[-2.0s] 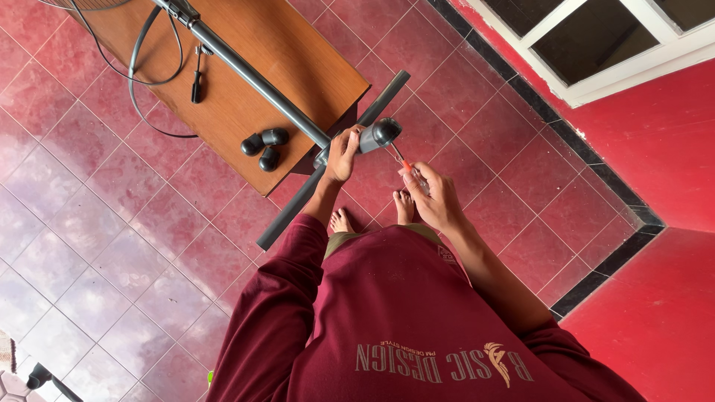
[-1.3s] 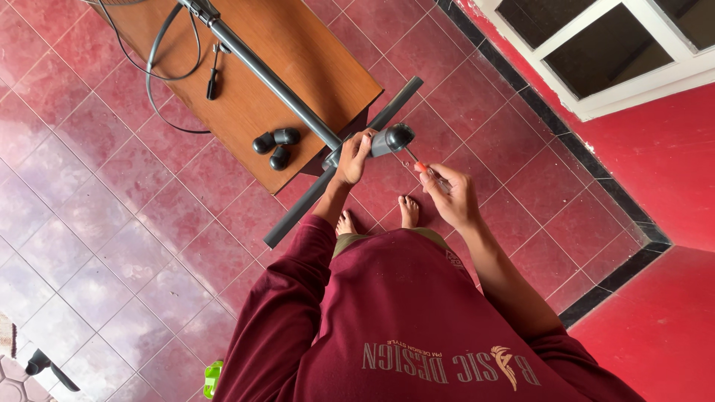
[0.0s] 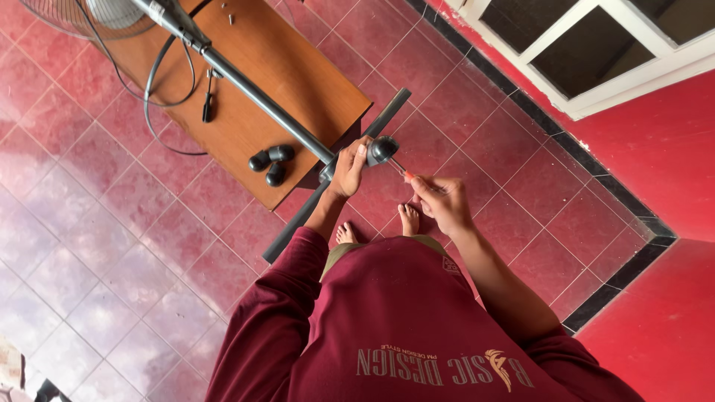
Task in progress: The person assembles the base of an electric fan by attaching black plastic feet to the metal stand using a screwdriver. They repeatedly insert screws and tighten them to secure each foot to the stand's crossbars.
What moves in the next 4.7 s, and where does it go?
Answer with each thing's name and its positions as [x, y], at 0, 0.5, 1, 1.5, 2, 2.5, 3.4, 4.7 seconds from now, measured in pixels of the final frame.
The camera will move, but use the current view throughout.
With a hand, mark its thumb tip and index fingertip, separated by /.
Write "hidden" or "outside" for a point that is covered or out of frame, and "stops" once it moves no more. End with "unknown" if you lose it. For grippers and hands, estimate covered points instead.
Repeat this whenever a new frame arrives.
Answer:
electric fan with metal cross stand: [289, 122] [283, 126] [283, 129] [287, 128] [287, 127] [282, 130] stops
left hand: [363, 143]/[373, 152] [362, 148]/[378, 147] [354, 145]/[373, 147] [355, 143]/[373, 146] [362, 136]/[382, 134] [356, 137]/[379, 137] [353, 140]/[375, 144] [361, 140]/[383, 144]
right hand: [417, 179]/[409, 178] [426, 179]/[415, 188] [419, 180]/[410, 195] [411, 186]/[406, 186] [418, 178]/[396, 182] [410, 179]/[399, 178] [414, 177]/[397, 189] [412, 183]/[408, 182]

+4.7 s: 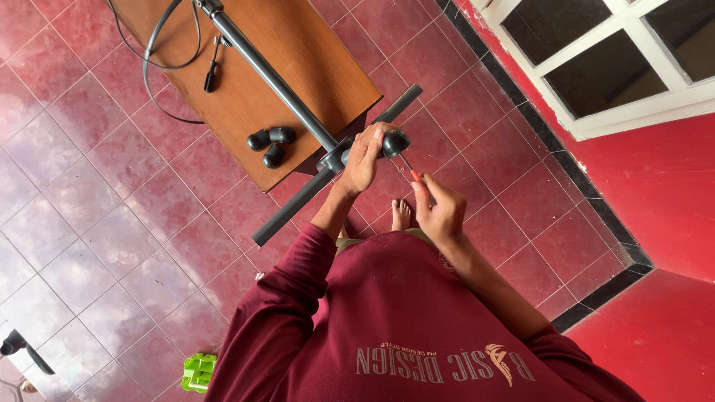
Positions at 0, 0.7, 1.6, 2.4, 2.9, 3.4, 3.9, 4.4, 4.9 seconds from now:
orange-handled screwdriver: [416, 175] [418, 171] [423, 166] [425, 161] [425, 164] [426, 166] [428, 161] [427, 165] [425, 166]
electric fan with metal cross stand: [297, 108] [297, 107] [300, 105] [301, 102] [302, 99] stops
left hand: [378, 129]/[399, 136] [364, 127]/[381, 135] [373, 149]/[373, 129] [378, 151]/[378, 130] [385, 141]/[391, 127] [383, 145]/[395, 122] [388, 127]/[402, 119] [380, 130]/[397, 125] [386, 124]/[403, 123]
right hand: [421, 180]/[417, 178] [433, 174]/[413, 181] [436, 169]/[422, 174] [439, 169]/[425, 161] [437, 173]/[424, 172] [448, 169]/[418, 175] [436, 171]/[427, 171] [442, 167]/[426, 179] [428, 176]/[429, 166]

